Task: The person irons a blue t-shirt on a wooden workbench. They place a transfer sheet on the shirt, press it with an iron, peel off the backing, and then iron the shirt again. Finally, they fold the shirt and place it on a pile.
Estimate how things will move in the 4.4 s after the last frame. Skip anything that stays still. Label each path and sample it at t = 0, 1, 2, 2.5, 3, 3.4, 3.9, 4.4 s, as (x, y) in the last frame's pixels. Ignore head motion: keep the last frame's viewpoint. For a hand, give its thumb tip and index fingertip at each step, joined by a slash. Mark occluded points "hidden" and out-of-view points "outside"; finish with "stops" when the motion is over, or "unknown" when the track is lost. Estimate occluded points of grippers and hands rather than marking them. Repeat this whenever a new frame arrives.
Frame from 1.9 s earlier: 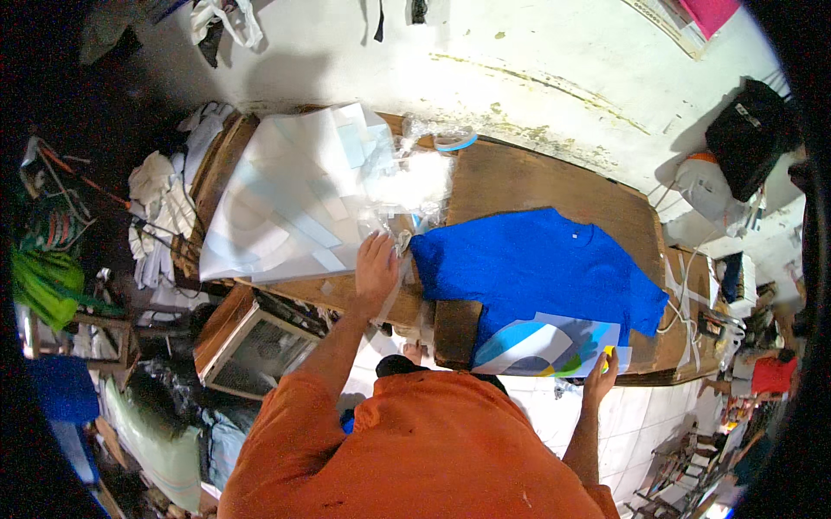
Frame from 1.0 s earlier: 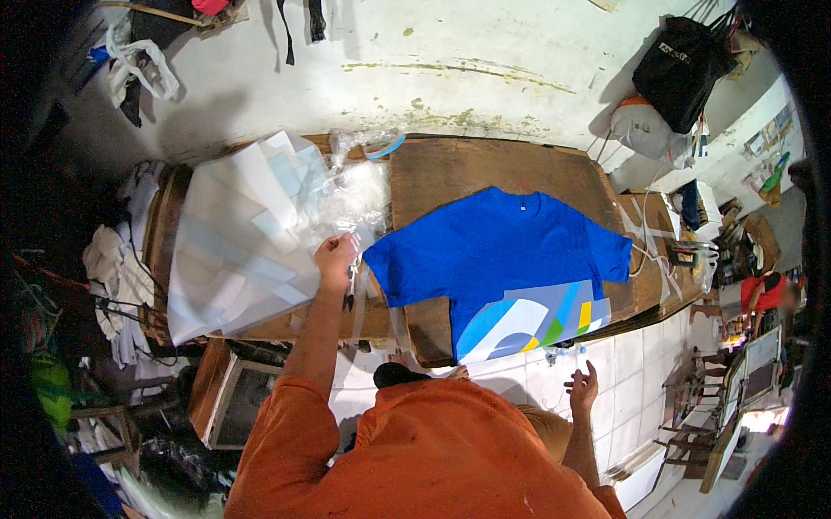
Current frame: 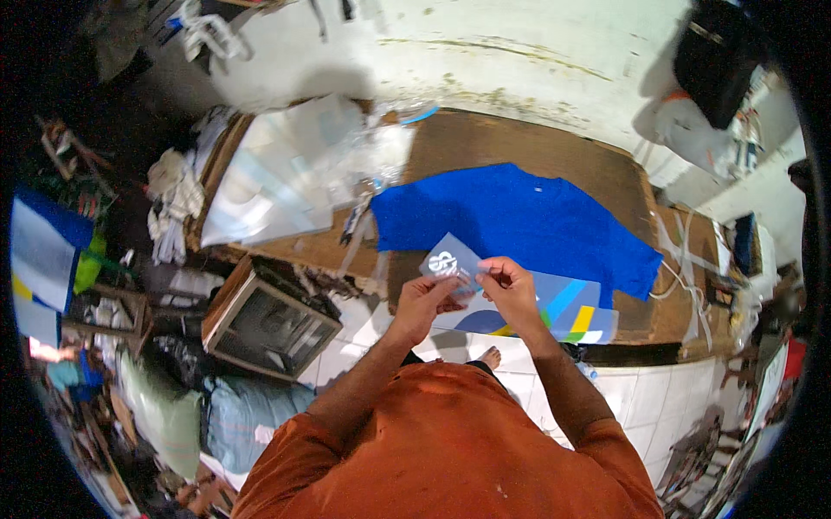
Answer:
small white logo transfer sheet: (453, 267) (286, 228) (310, 212) (307, 223) (301, 249) (280, 243) (286, 232) (447, 275)
small scissors: (352, 223) (355, 216) (343, 230) (338, 224) (330, 235) (358, 252) (346, 219) (350, 223)
left hand: (449, 281)/(458, 279) (280, 234)/(292, 230) (298, 226)/(309, 217) (301, 238)/(310, 237) (297, 260)/(308, 261) (275, 245)/(290, 250) (276, 234)/(298, 229) (427, 270)/(430, 273)
right hand: (476, 277)/(475, 266) (352, 218)/(353, 223) (332, 232)/(331, 257) (324, 232)/(325, 253) (316, 238)/(316, 251) (346, 255)/(351, 259) (339, 231)/(340, 230) (464, 281)/(467, 280)

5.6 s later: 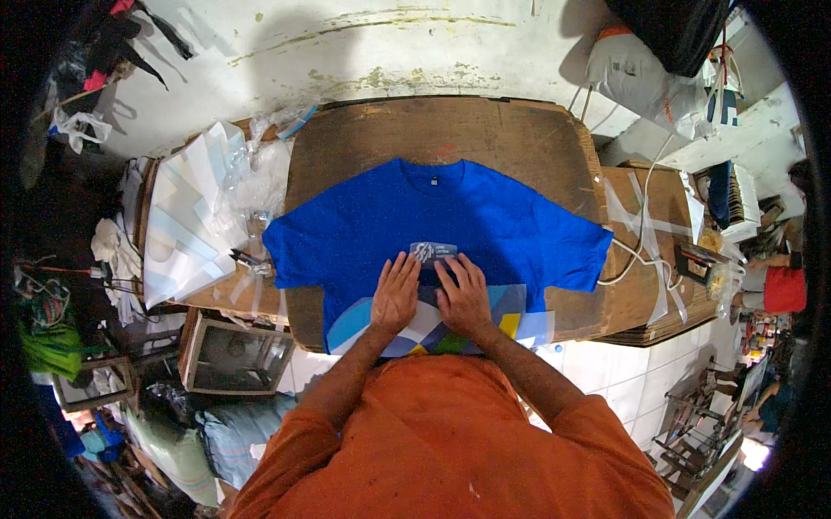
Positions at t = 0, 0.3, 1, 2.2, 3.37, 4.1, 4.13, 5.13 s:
left hand: (414, 283)/(417, 260) (423, 283)/(421, 263) (423, 281)/(418, 261) (440, 305)/(426, 283) (451, 280)/(431, 259) (417, 271)/(417, 254) (417, 272)/(417, 255) (315, 253)/(296, 236)
right hand: (440, 291)/(439, 264) (453, 290)/(453, 264) (450, 290)/(452, 265) (434, 256)/(412, 224) (438, 251)/(412, 225) (454, 287)/(453, 262) (454, 286)/(453, 262) (538, 239)/(557, 218)

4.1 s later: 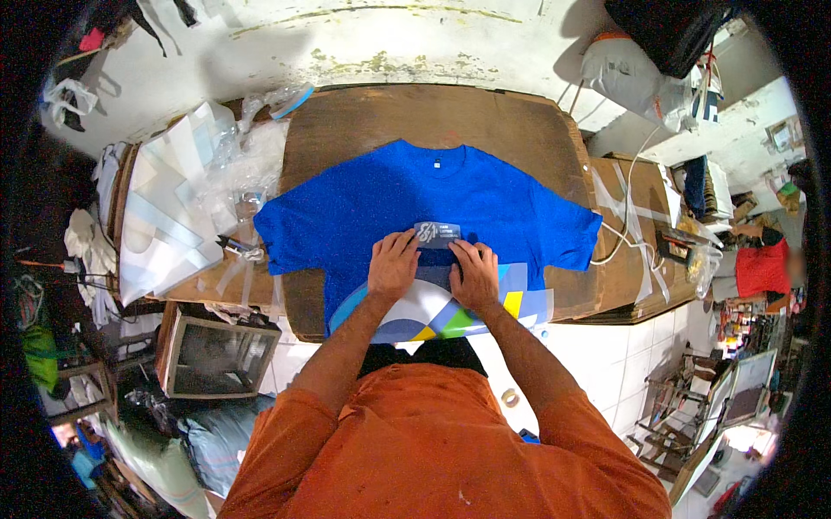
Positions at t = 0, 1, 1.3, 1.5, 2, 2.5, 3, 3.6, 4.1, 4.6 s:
left hand: (417, 255)/(417, 238) (310, 238)/(289, 221) (405, 263)/(399, 241) (420, 265)/(414, 245) (420, 262)/(413, 245) (420, 261)/(413, 243) (418, 260)/(412, 243) (416, 253)/(413, 243) (255, 287)/(249, 286) (309, 382)/(301, 378)
right hand: (455, 269)/(454, 245) (532, 223)/(549, 203) (462, 272)/(464, 246) (449, 274)/(448, 248) (450, 272)/(449, 246) (448, 272)/(449, 245) (448, 272)/(448, 245) (450, 263)/(450, 241) (545, 249)/(539, 246) (611, 301)/(600, 296)

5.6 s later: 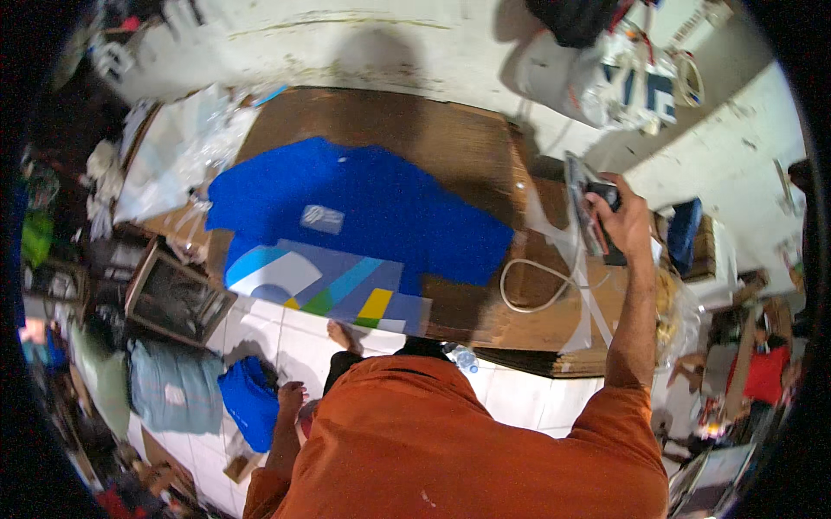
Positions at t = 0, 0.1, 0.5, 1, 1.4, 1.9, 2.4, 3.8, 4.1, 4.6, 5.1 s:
clothes iron: (592, 210) (516, 199) (343, 217) (323, 216) (319, 217) (320, 220) (323, 224) (315, 214) (300, 228) (288, 226) (281, 214)
left hand: (300, 388)/(303, 382) (306, 391)/(307, 384) (310, 412)/(311, 403) (296, 398)/(298, 393) (276, 389)/(277, 382) (307, 406)/(309, 401) (314, 403)/(311, 395) (341, 413)/(342, 408) (264, 367)/(272, 364) (91, 381)/(94, 383) (107, 355)/(105, 346)
right hand: (591, 199)/(602, 181) (519, 186)/(526, 165) (333, 209)/(341, 194) (321, 208)/(327, 194) (329, 207)/(334, 192) (335, 211)/(339, 196) (327, 212)/(331, 197) (320, 202)/(327, 186) (330, 221)/(338, 206) (336, 213)/(344, 199) (333, 205)/(343, 192)

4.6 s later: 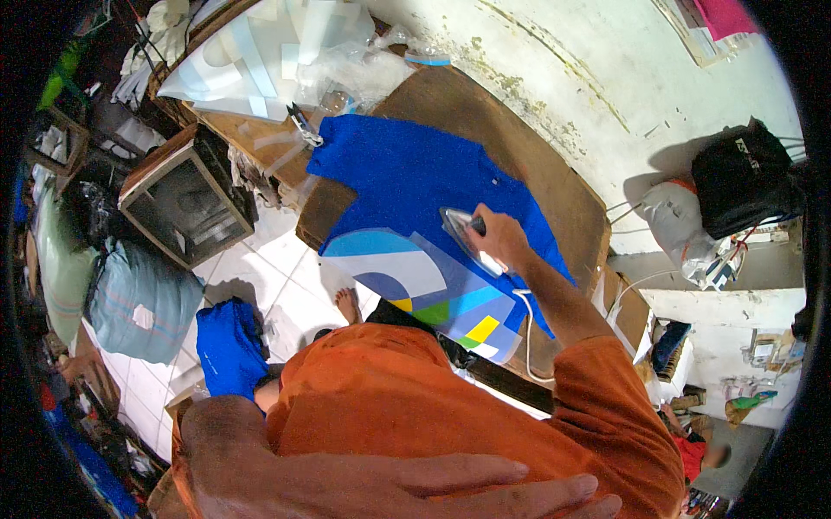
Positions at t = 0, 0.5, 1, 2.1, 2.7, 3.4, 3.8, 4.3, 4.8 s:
blue t-shirt: (428, 205) (428, 205) (428, 205) (428, 205) (428, 205) (428, 205) (432, 195) (334, 215) (198, 254)
clothes iron: (473, 241) (488, 232) (483, 218) (648, 321) (656, 376) (668, 392) hidden hidden hidden
large colourful transfer sheet: (423, 288) (423, 288) (423, 288) (423, 288) (423, 288) (423, 288) (423, 288) (428, 347) (268, 355)
left hand: outside (182, 372)/(192, 363) (306, 348)/(324, 296) (465, 398)/(478, 360) (495, 398)/(526, 368) (476, 416)/(504, 385) (498, 352)/(488, 324) (294, 268)/(303, 255) (75, 292)/(80, 250)
right hand: (468, 227)/(479, 217) (474, 221)/(484, 211) (449, 212)/(461, 202) (591, 281)/(592, 280) (628, 359)/(628, 363) (553, 276)/(571, 267) (532, 294)/(538, 284) (489, 340)/(489, 322) (311, 260)/(305, 250)

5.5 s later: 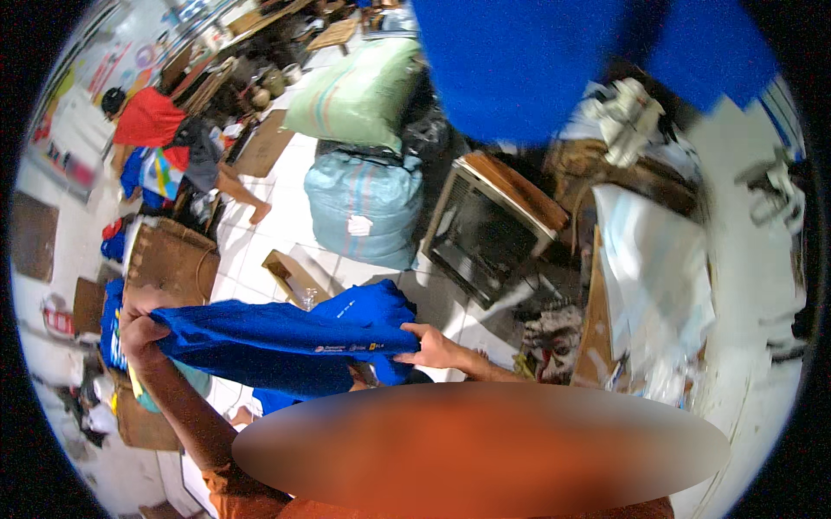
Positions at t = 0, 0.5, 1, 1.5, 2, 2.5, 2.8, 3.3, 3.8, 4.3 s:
blue t-shirt: (279, 344) (255, 314) (247, 207) (247, 114) (241, 37) (365, 79) (372, 95) stops
small white logo transfer sheet: hidden hidden hidden hidden hidden (359, 53) (361, 73) stops
left hand: (158, 334)/(175, 321) (139, 321)/(142, 311) (113, 276)/(115, 276) (127, 150)/(126, 159) (166, 53)/(169, 56) (341, 99)/(341, 96) (378, 147)/(377, 143) (347, 319)/(344, 327) (345, 319)/(344, 315) (422, 455)/(427, 456)
right hand: (394, 358)/(394, 336) (374, 262)/(373, 248) (332, 110)/(327, 107) (285, 20)/(283, 21) outside (433, 31)/(428, 27) (410, 63)/(412, 54) (402, 71)/(407, 64) (368, 155)/(369, 148) (392, 283)/(394, 281)

